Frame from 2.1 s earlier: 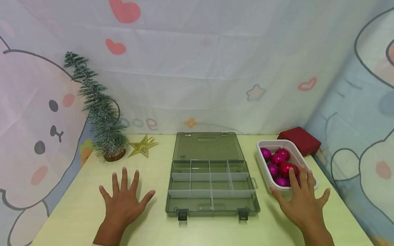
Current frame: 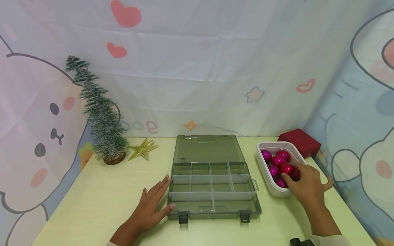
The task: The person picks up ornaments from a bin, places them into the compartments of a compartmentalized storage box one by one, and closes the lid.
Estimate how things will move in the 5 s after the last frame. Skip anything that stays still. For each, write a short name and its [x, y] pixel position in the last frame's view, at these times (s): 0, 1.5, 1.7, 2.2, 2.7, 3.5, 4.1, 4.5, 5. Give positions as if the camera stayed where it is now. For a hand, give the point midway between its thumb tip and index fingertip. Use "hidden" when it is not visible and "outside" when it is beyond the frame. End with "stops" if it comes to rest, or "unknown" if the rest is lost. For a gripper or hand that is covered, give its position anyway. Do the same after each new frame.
shiny red-pink ball ornament: [286, 169] [289, 157] [288, 157] [278, 152] [256, 150] [223, 153] [200, 157] [189, 160] [185, 165]
right hand: [279, 165] [281, 153] [279, 153] [270, 149] [250, 147] [221, 149] [199, 154] [189, 157] [185, 161]

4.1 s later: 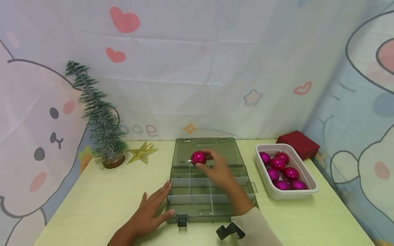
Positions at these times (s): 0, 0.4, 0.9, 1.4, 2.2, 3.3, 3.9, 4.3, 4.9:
shiny red-pink ball ornament: [199, 159] [188, 162] [184, 167] [182, 171] [181, 175] stops
right hand: [197, 156] [188, 160] [184, 163] [182, 166] [181, 168] [198, 163] [221, 160] [239, 158] [262, 158]

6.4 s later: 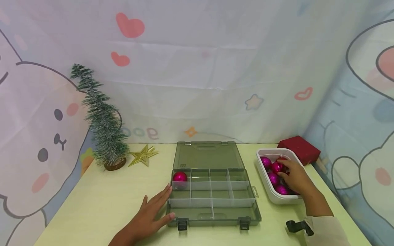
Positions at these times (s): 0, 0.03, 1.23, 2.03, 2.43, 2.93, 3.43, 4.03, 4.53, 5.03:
shiny magenta ball ornament: [278, 167] [278, 167] [279, 163] [281, 158] [275, 153] [260, 154] [236, 158] [216, 161] [205, 167] [202, 171]
right hand: [271, 164] [271, 165] [274, 160] [274, 153] [267, 150] [254, 150] [232, 153] [214, 157] [203, 164] [200, 167]

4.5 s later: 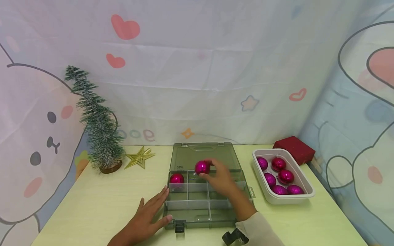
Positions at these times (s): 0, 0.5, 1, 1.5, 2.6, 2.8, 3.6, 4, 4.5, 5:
shiny magenta ball ornament: [202, 168] [199, 172] [198, 175] [198, 179] stops
right hand: [200, 165] [197, 168] [197, 170] [197, 171] [234, 157] [243, 157] [269, 161] [273, 166] [273, 171] [274, 172]

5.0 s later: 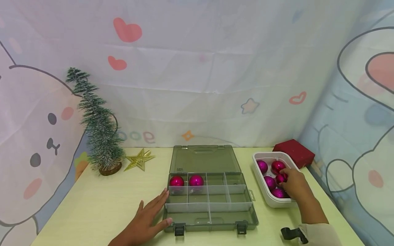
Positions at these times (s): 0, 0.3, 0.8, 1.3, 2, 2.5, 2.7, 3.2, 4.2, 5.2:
shiny magenta ball ornament: [282, 179] [282, 179] [282, 170] [256, 164] [231, 169] [221, 173] [219, 176] [216, 180] stops
right hand: [274, 175] [275, 174] [274, 166] [253, 160] [229, 164] [220, 168] [218, 169] [215, 172] [234, 165] [263, 160]

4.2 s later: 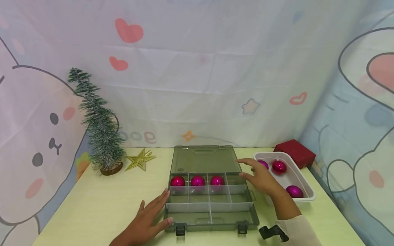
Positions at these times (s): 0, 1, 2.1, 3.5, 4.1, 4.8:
shiny red-pink ball ornament: [280, 167] [280, 167] [277, 167] [278, 164] [271, 160] [254, 163]
right hand: [234, 165] [264, 160] [268, 164] [270, 161] [265, 156] [250, 158]

